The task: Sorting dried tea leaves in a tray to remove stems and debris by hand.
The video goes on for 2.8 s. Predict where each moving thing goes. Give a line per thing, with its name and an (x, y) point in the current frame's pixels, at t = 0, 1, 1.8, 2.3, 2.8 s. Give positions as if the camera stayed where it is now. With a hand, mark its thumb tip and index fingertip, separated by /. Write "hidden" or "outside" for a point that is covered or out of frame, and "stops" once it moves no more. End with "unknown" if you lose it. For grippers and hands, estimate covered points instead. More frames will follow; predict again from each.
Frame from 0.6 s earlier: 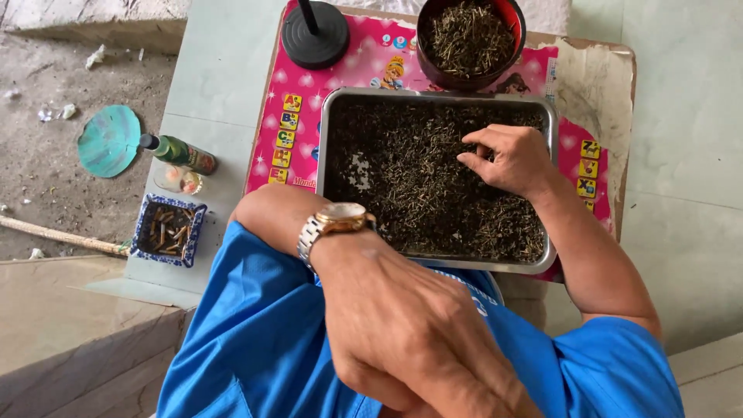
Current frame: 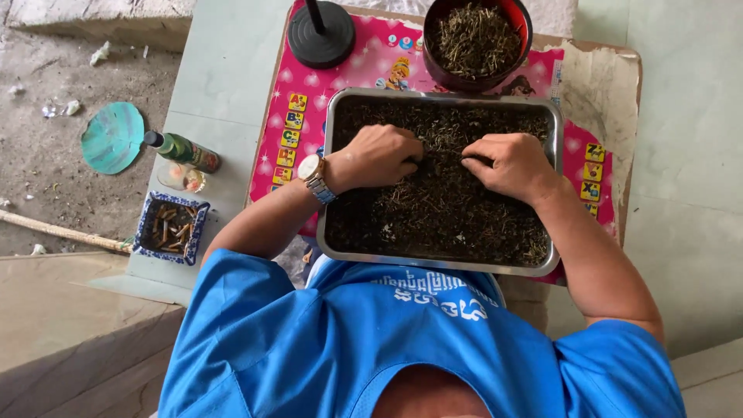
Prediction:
left hand: (411, 167)/(412, 161) (418, 148)/(409, 152) (407, 208)/(423, 166) (409, 205)/(437, 157) (408, 207)/(437, 167)
right hand: (465, 159)/(461, 153) (493, 116)/(492, 122) (465, 208)/(474, 166) (454, 209)/(459, 153) (449, 217)/(443, 151)

